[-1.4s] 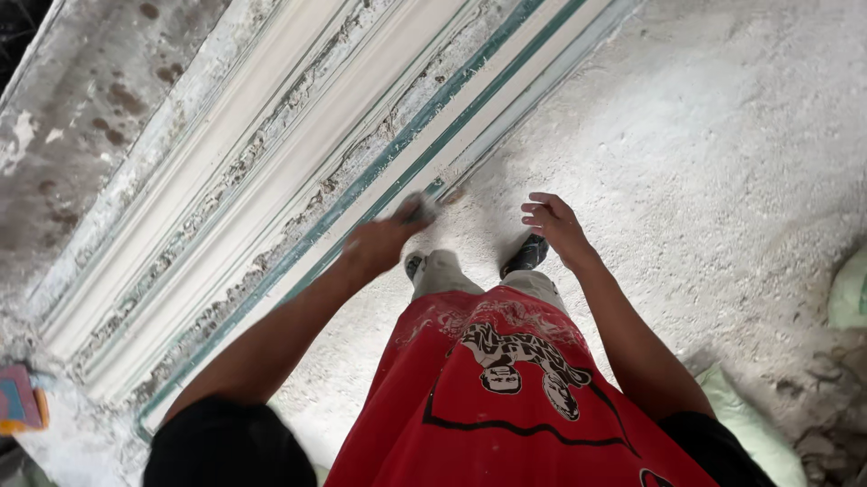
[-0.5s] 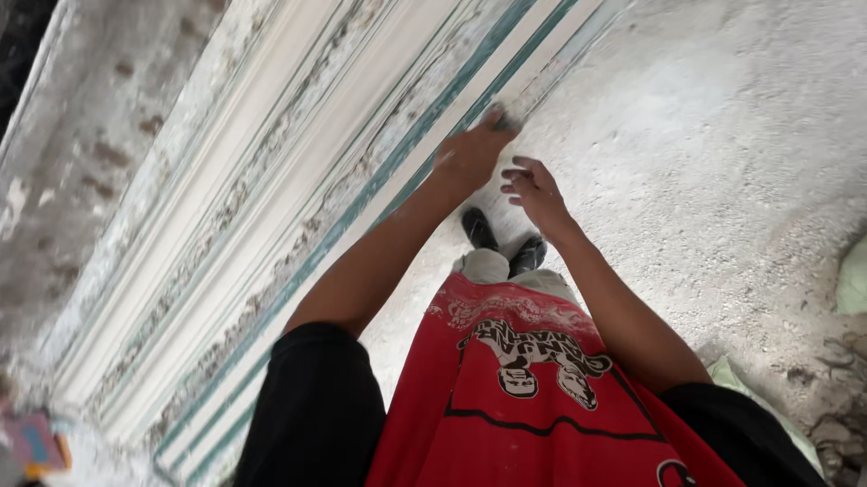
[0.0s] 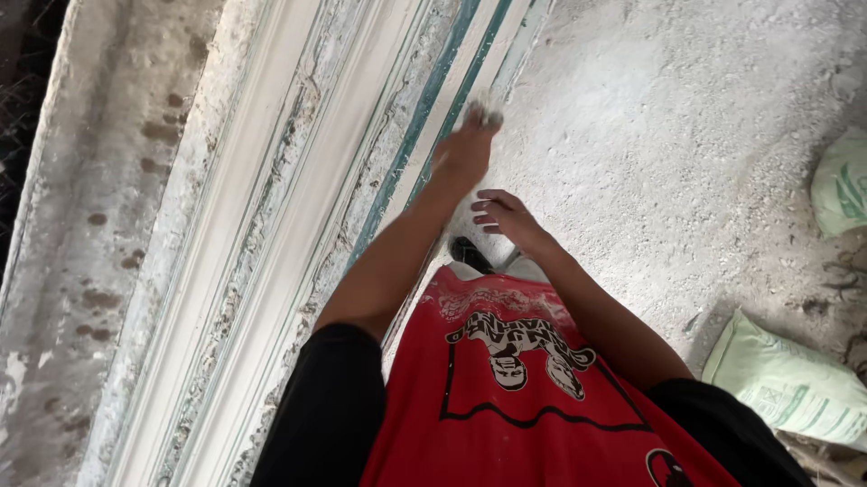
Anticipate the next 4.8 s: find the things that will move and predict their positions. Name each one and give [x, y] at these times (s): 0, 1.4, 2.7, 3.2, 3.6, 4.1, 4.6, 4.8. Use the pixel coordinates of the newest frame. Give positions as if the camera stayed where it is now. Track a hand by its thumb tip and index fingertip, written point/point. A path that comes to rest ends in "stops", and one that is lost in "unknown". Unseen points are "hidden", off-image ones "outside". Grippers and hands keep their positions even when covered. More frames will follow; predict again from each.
metal scraper with patterned handle: [482, 119] [460, 146] [510, 59] [499, 85] outside [524, 69] [490, 155] [505, 136]
left hand: [472, 146]/[501, 116] [466, 196]/[473, 153] [507, 91]/[520, 66] [496, 112]/[514, 84] [541, 4]/outside [532, 91]/[534, 70] [499, 163]/[497, 160] [515, 133]/[512, 132]
right hand: [488, 204]/[478, 194] [514, 75]/[502, 71] [510, 116]/[502, 119] [510, 125]/[499, 124] [518, 123]/[503, 119] [540, 111]/[527, 114] [565, 118]/[554, 118] [561, 112]/[549, 113]

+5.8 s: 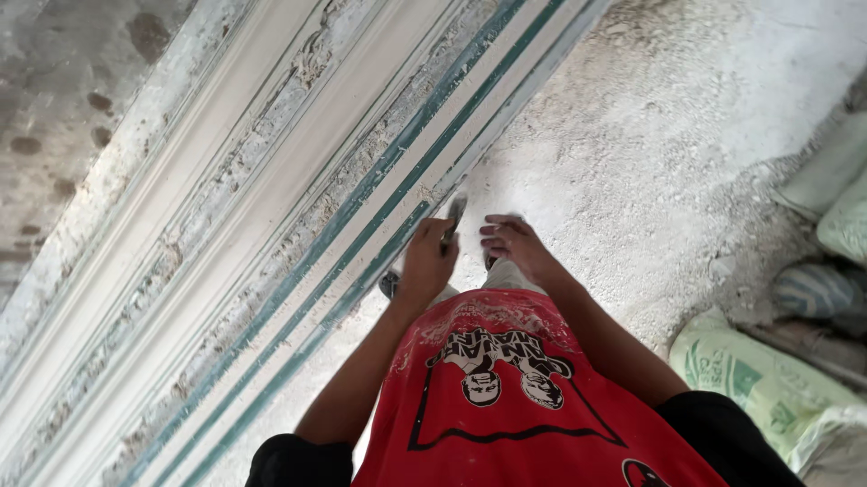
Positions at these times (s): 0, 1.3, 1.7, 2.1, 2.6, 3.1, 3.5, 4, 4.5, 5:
metal scraper with patterned handle: [452, 221] [494, 145] [447, 222] [490, 176] [540, 117] [576, 71] [441, 199] [538, 71] [468, 153] [557, 50]
left hand: [454, 238]/[451, 222] [496, 167]/[498, 139] [458, 224]/[453, 211] [497, 170]/[496, 165] [551, 108]/[547, 103] [584, 76]/[576, 68] [430, 228]/[459, 199] [528, 106]/[547, 88] [456, 177]/[482, 157] [539, 76]/[566, 61]
right hand: [497, 227]/[485, 219] [524, 166]/[495, 172] [534, 175]/[509, 177] [541, 174]/[518, 178] [585, 174]/[560, 175] [611, 103]/[585, 113] [572, 64]/[549, 77] [571, 52]/[545, 69] [592, 74]/[567, 79] [597, 79]/[581, 81]

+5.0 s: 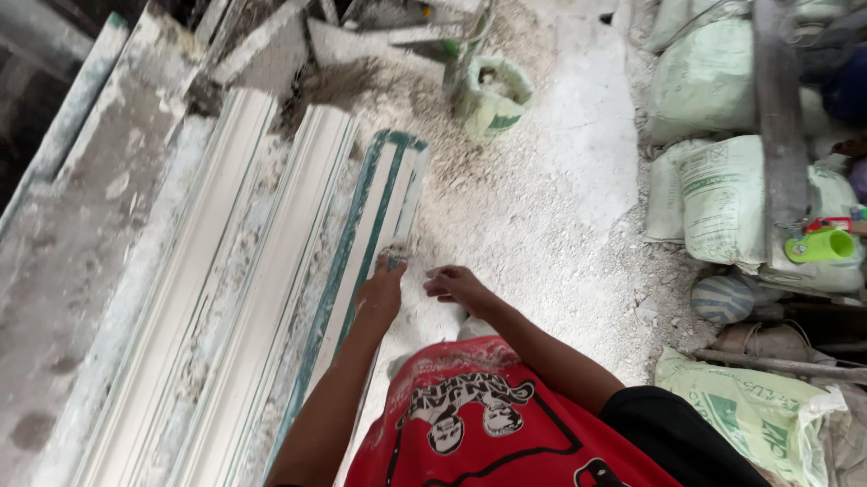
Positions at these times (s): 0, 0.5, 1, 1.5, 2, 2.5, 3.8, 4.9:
metal scraper with patterned handle: [393, 261] [362, 373] [380, 319] [382, 281] [408, 192] [412, 192] [432, 236] [434, 301]
left hand: [388, 286]/[405, 264] [356, 411]/[374, 374] [379, 345]/[395, 316] [376, 312]/[398, 278] [409, 215]/[421, 195] [412, 213]/[425, 197] [443, 237]/[440, 236] [441, 296]/[429, 297]
right hand: [431, 271]/[423, 270] [421, 295]/[422, 301] [424, 249]/[409, 259] [428, 191]/[418, 191] [430, 172]/[414, 190] [441, 167]/[415, 192] [461, 203]/[459, 208] [467, 223]/[478, 230]

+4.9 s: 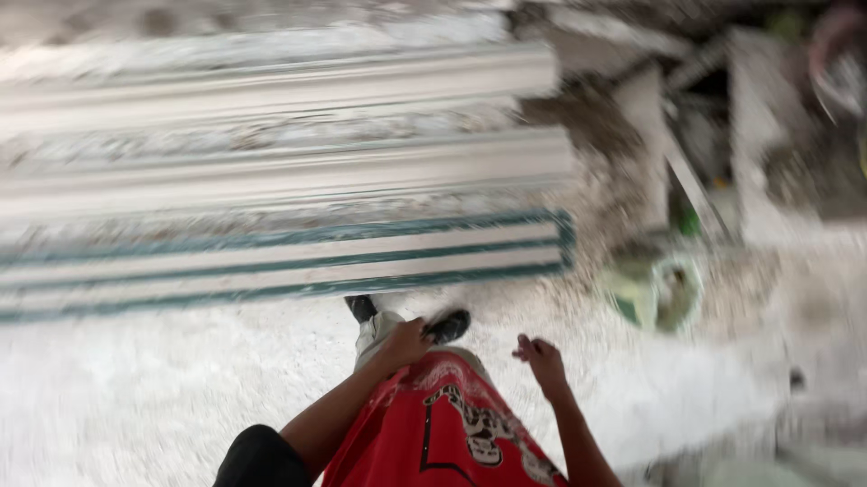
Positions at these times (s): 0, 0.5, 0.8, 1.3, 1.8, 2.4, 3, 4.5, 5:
metal scraper with patterned handle: [428, 329] [299, 363] [205, 407] [55, 460] outside outside outside outside outside
left hand: [436, 335]/[431, 321] [302, 365]/[294, 355] [205, 409]/[212, 403] [41, 462]/[83, 447] outside outside outside outside outside
right hand: [519, 334]/[517, 345] [398, 307]/[403, 310] [310, 331]/[319, 328] [150, 404]/[167, 402] outside outside outside outside outside

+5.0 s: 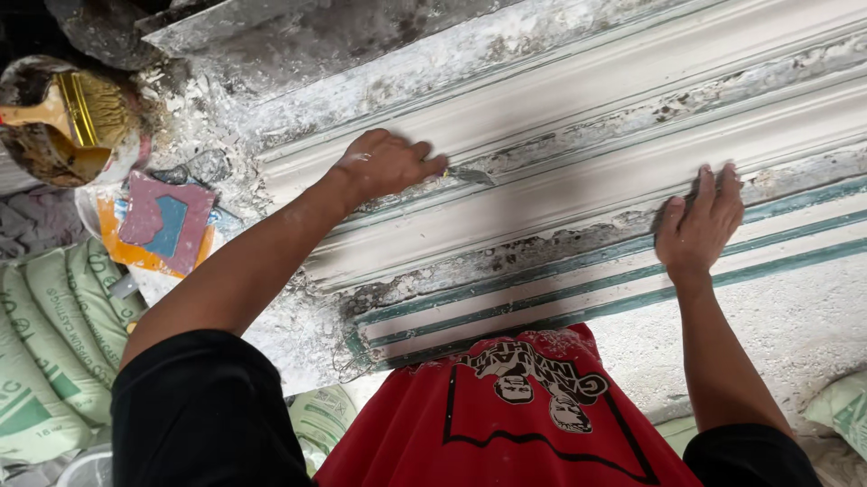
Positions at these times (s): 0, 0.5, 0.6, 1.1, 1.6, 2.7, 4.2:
metal scraper with patterned handle: [450, 170] [518, 157] [540, 148] [647, 125] [659, 108] [793, 62] outside
left hand: [419, 175]/[439, 169] [487, 160]/[508, 148] [508, 155]/[527, 146] [608, 127]/[626, 115] [634, 108]/[648, 98] [792, 77]/[790, 52] outside
right hand: [683, 195]/[709, 165] [677, 200]/[705, 170] [677, 201]/[707, 171] [671, 208]/[697, 178] [620, 215]/[646, 187] outside outside

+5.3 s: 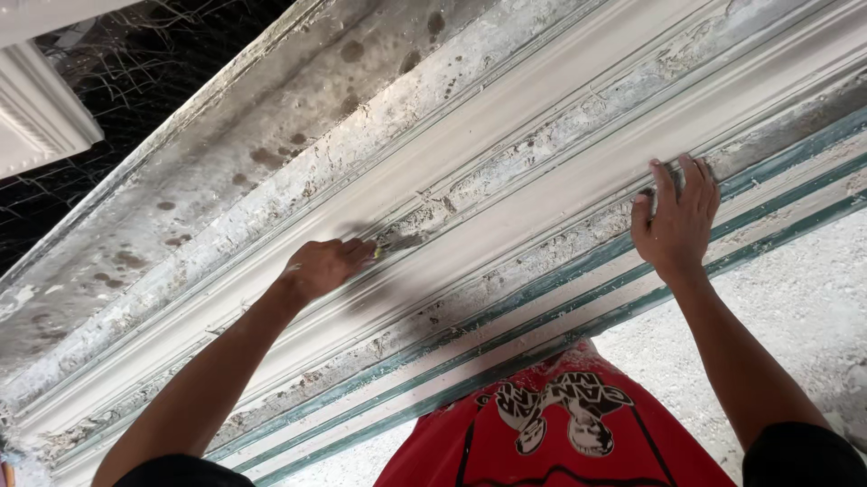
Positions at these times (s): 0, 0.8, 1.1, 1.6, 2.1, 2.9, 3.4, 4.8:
metal scraper with patterned handle: [382, 249] [518, 163] [501, 172] [539, 143] [612, 95] outside outside [505, 394]
left hand: [370, 257]/[385, 240] [479, 178]/[502, 169] [451, 189]/[477, 179] [516, 163]/[526, 146] [598, 108]/[600, 89] outside outside [531, 398]/[502, 399]
right hand: [647, 194]/[657, 164] [654, 193]/[662, 165] [648, 200]/[655, 169] [629, 203]/[644, 171] outside outside outside [539, 298]/[531, 291]

